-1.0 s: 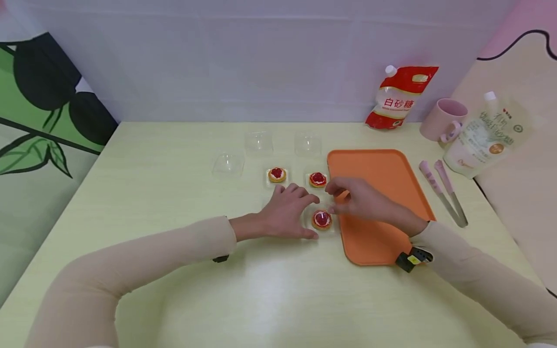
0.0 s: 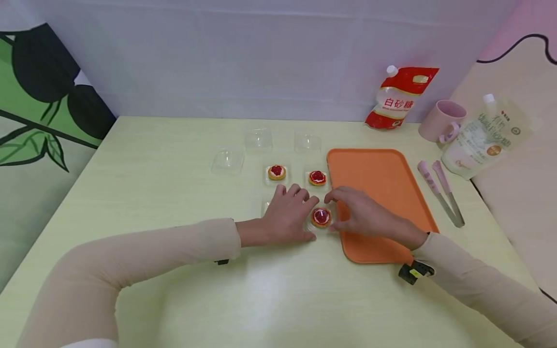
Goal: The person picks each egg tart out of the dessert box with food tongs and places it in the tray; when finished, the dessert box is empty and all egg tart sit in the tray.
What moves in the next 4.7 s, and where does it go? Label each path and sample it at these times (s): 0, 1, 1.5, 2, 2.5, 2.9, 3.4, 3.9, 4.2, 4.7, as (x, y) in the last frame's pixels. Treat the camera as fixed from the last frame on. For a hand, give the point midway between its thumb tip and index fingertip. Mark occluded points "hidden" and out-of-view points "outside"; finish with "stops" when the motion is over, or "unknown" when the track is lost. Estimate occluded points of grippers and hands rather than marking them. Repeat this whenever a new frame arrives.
clear plastic dome lid: (321, 215) (323, 215) (324, 215) (324, 214) (325, 212) (324, 210) (327, 208) (344, 204) (347, 198) (333, 188)
left hand: (308, 220) (307, 218) (306, 219) (307, 217) (307, 217) (306, 216) (310, 219) (310, 217) (311, 217) (308, 185)
right hand: (319, 216) (318, 221) (316, 221) (317, 218) (317, 215) (315, 211) (321, 208) (331, 206) (334, 202) (328, 190)

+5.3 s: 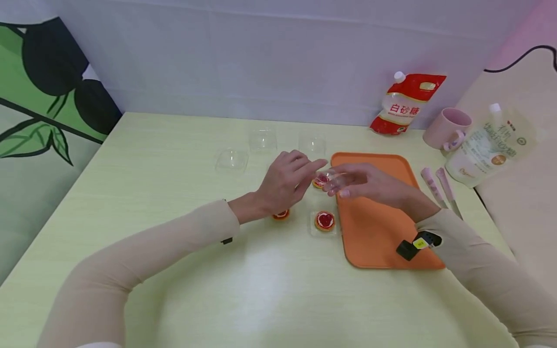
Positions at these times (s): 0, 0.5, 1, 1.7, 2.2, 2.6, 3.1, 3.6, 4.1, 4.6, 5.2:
clear plastic dome lid: (332, 181) (322, 175) (314, 165) (304, 156) (289, 154) (263, 156) (236, 178) (227, 191) (223, 193) stops
left hand: (313, 169) (310, 162) (299, 150) (287, 143) (268, 142) (241, 148) (214, 172) (206, 187) (203, 188) (203, 186) (192, 167)
right hand: (323, 182) (320, 170) (313, 160) (308, 147) (291, 144) (267, 148) (240, 169) (230, 183) (227, 185) (231, 179) (278, 143)

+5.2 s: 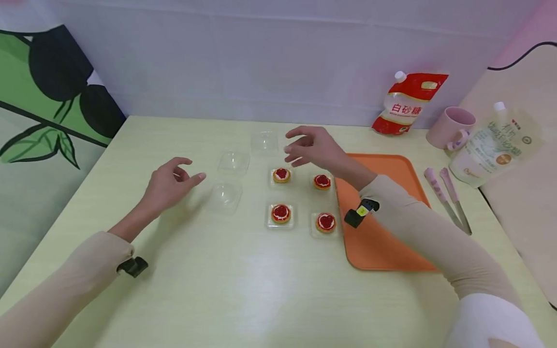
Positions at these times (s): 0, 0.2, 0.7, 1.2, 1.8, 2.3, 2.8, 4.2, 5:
pink-tipped food tongs: (448, 200) (448, 200) (448, 200) (448, 200) (446, 200) (449, 199) (448, 187) (329, 198) (309, 196)
left hand: (193, 169) (209, 165) (270, 192) (279, 210) (276, 213) stops
right hand: (278, 144) (304, 134) (393, 131) (441, 163) (440, 190) (441, 196) (437, 184) (319, 198) (304, 202)

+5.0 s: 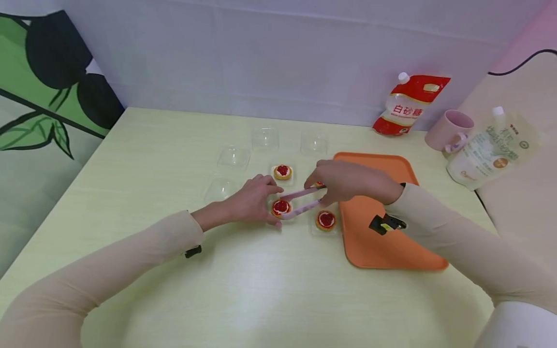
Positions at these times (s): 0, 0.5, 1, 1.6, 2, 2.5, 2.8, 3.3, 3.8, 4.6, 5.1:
pink-tipped food tongs: (313, 194) (297, 186) (293, 184) (294, 183) (296, 181) (304, 181) (304, 181) (340, 164) (388, 156) (401, 158) (397, 157)
red-topped egg tart: (281, 208) (281, 208) (281, 208) (281, 207) (281, 206) (285, 206) (284, 206) (308, 186) (355, 171) (371, 172) (368, 173)
right hand: (306, 200) (290, 184) (276, 185) (277, 195) (280, 194) (285, 193) (285, 193) (314, 172) (358, 158) (377, 158) (374, 156)

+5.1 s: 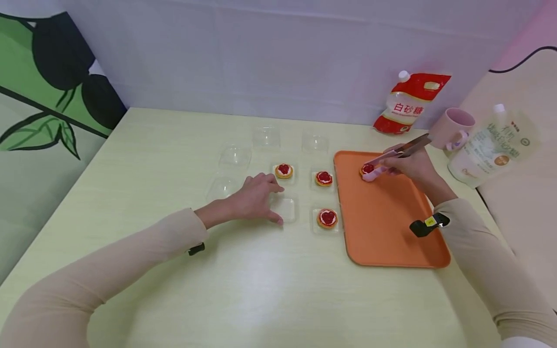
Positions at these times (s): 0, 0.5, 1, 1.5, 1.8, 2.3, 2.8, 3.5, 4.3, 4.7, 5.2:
pink-tipped food tongs: (396, 156) (399, 153) (387, 145) (341, 137) (317, 139) (302, 146) (300, 147) (323, 138) (418, 143) (421, 153) (417, 153)
egg tart with cream and red topping: (284, 171) (284, 171) (284, 171) (284, 171) (284, 171) (284, 171) (284, 168) (299, 157) (384, 155) (387, 167) (386, 170)
left hand: (276, 207) (276, 207) (278, 199) (272, 167) stops
right hand: (374, 155) (375, 152) (361, 146) (317, 143) (295, 145) (284, 153) (282, 156) (302, 144) (393, 141) (395, 153) (394, 153)

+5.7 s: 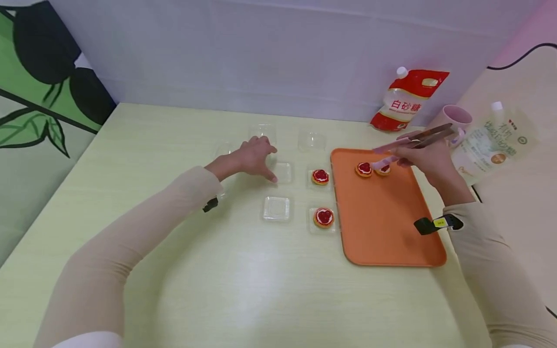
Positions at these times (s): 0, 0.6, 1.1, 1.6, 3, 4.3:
pink-tipped food tongs: (413, 144) (364, 147) (348, 155) (346, 155) (418, 159) (427, 168)
red-topped egg tart: (320, 177) (320, 177) (320, 177) (320, 175) (380, 172) (387, 184)
left hand: (270, 166) (301, 168) (311, 174) stops
right hand: (386, 144) (340, 150) (326, 160) (323, 160) (388, 159) (398, 169)

